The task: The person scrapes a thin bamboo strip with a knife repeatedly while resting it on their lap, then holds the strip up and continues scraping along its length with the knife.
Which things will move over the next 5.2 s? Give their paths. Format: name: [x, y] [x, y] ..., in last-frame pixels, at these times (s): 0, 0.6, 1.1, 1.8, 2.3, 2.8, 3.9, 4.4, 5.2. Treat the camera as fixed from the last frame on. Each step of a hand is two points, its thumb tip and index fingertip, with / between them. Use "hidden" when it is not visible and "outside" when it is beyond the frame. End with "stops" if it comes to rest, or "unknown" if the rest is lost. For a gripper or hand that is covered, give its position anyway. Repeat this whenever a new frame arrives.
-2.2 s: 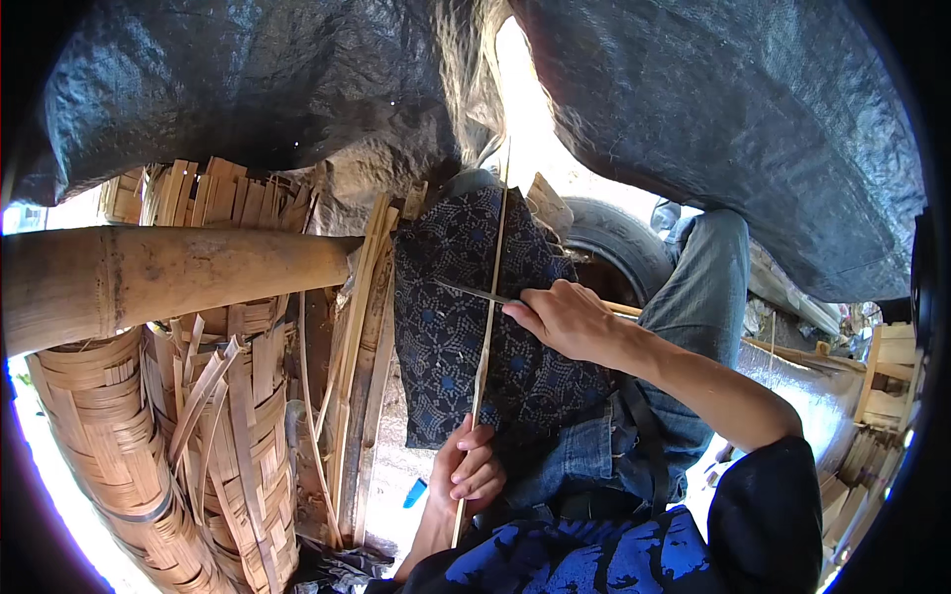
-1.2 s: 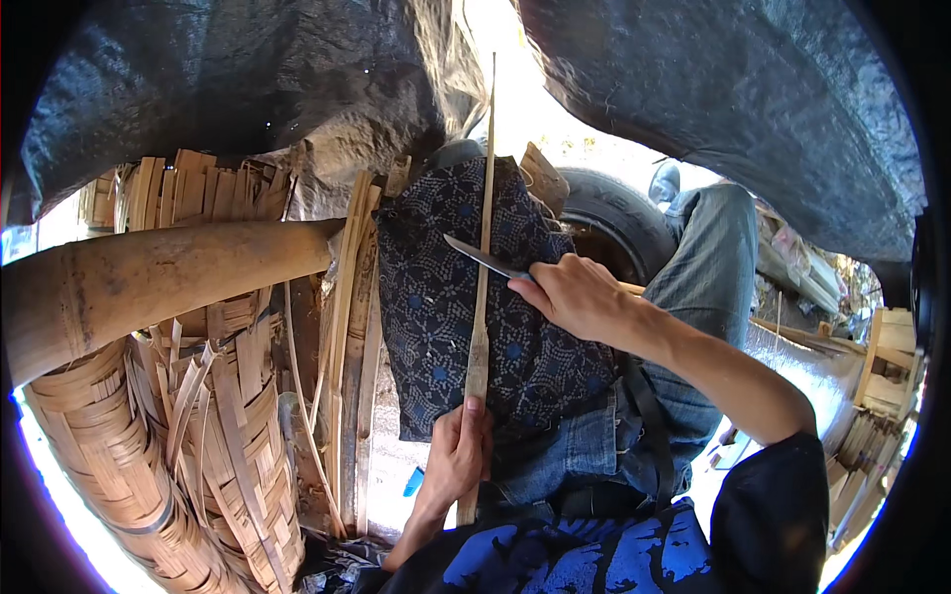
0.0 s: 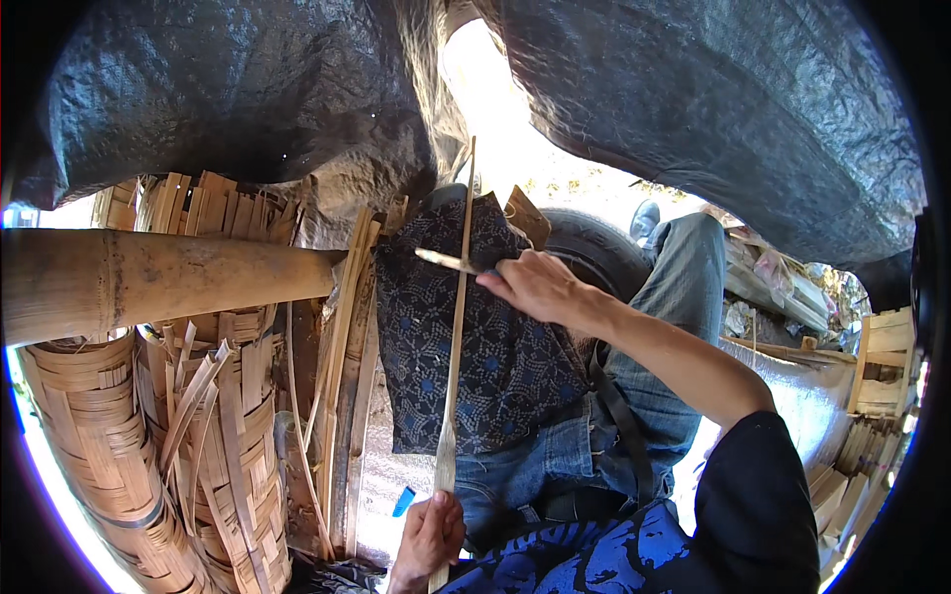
thin bamboo strip: [455, 353] [458, 338] [455, 333] [474, 342] [482, 309] [480, 286] [220, 316] [273, 299] [288, 379]
knife with blue handle: [475, 270] [514, 214] [498, 282] [523, 216] [542, 164] [579, 121] outside outside [475, 28]
left hand: [437, 491]/[449, 529] [447, 458]/[458, 492] [459, 459]/[457, 477] [439, 484]/[452, 510] [419, 497]/[432, 516] [413, 496]/[423, 514] [284, 488]/[301, 497] [247, 478]/[261, 502] [273, 471]/[284, 498]
right hand: [483, 282]/[521, 295] [524, 224]/[543, 253] [495, 288]/[535, 301] [554, 187]/[564, 222] [529, 166]/[505, 190] [547, 138]/[547, 163] outside [418, 9]/[431, 16] [438, 49]/[452, 63]

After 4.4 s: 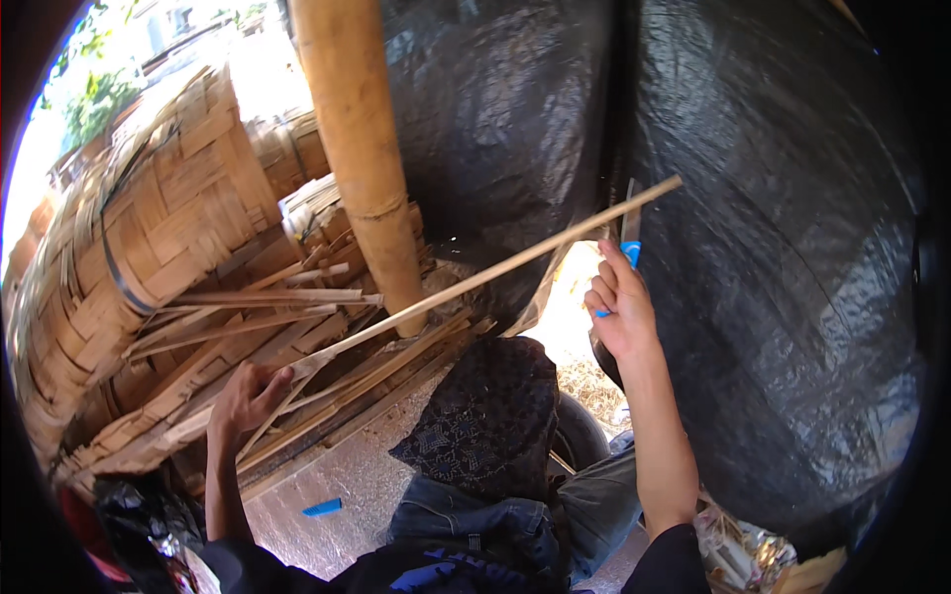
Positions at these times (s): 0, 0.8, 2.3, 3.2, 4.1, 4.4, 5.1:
thin bamboo strip: [426, 304] [418, 343] [460, 337] [425, 355] [440, 354] [457, 348] [457, 360]
knife with blue handle: [630, 247] [613, 265] [688, 242] [564, 299] [564, 299] [663, 253] [684, 246]
left hand: [291, 372]/[263, 397] [315, 386]/[284, 411] [307, 401]/[277, 420] [332, 400]/[304, 427] [337, 411]/[314, 437] [321, 418]/[305, 441] [323, 419]/[296, 440]
right hand: [605, 249]/[607, 255] [594, 264]/[595, 274] [683, 226]/[669, 236] [539, 292]/[544, 312] [536, 297]/[522, 302] [642, 239]/[646, 263] [695, 239]/[675, 235]

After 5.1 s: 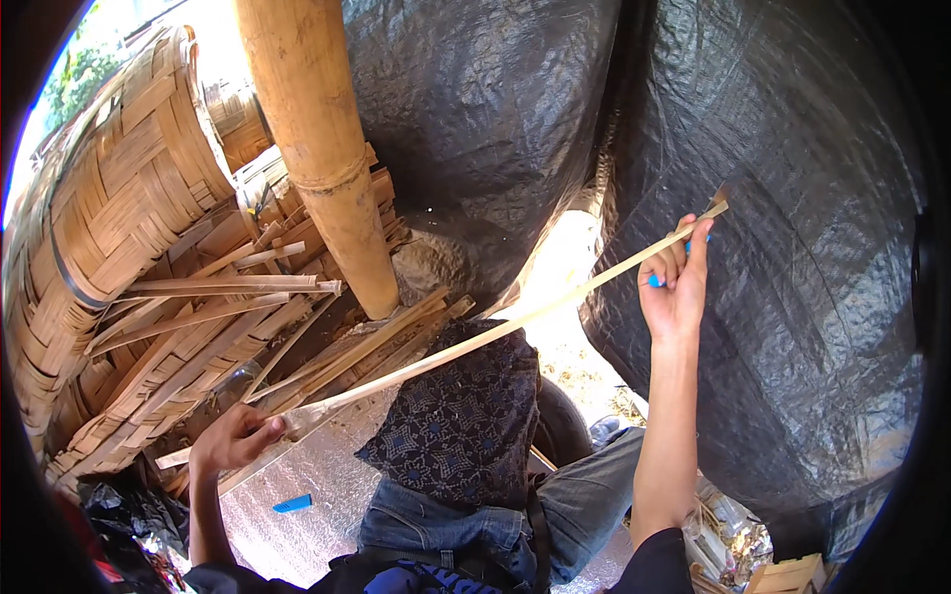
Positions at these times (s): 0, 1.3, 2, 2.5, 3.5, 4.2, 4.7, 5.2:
thin bamboo strip: [431, 362] [425, 360] [448, 353] [462, 347] [455, 298] [487, 357] [491, 372] [492, 380]
knife with blue handle: [698, 233] [452, 336] [502, 310] [512, 319] [556, 357] [553, 377] [503, 413] [503, 419]
left hand: [282, 424]/[256, 445] [314, 419]/[315, 429] [336, 418]/[319, 448] [353, 412]/[333, 448] [390, 379]/[383, 417] [428, 426]/[437, 457] [443, 437]/[442, 462] [447, 444]/[447, 462]
right hand: [711, 226]/[691, 220] [435, 362]/[413, 356] [504, 336]/[457, 337] [468, 350]/[470, 331] [540, 374]/[528, 362] [529, 403]/[531, 383] [507, 415]/[518, 431] [508, 422]/[520, 444]

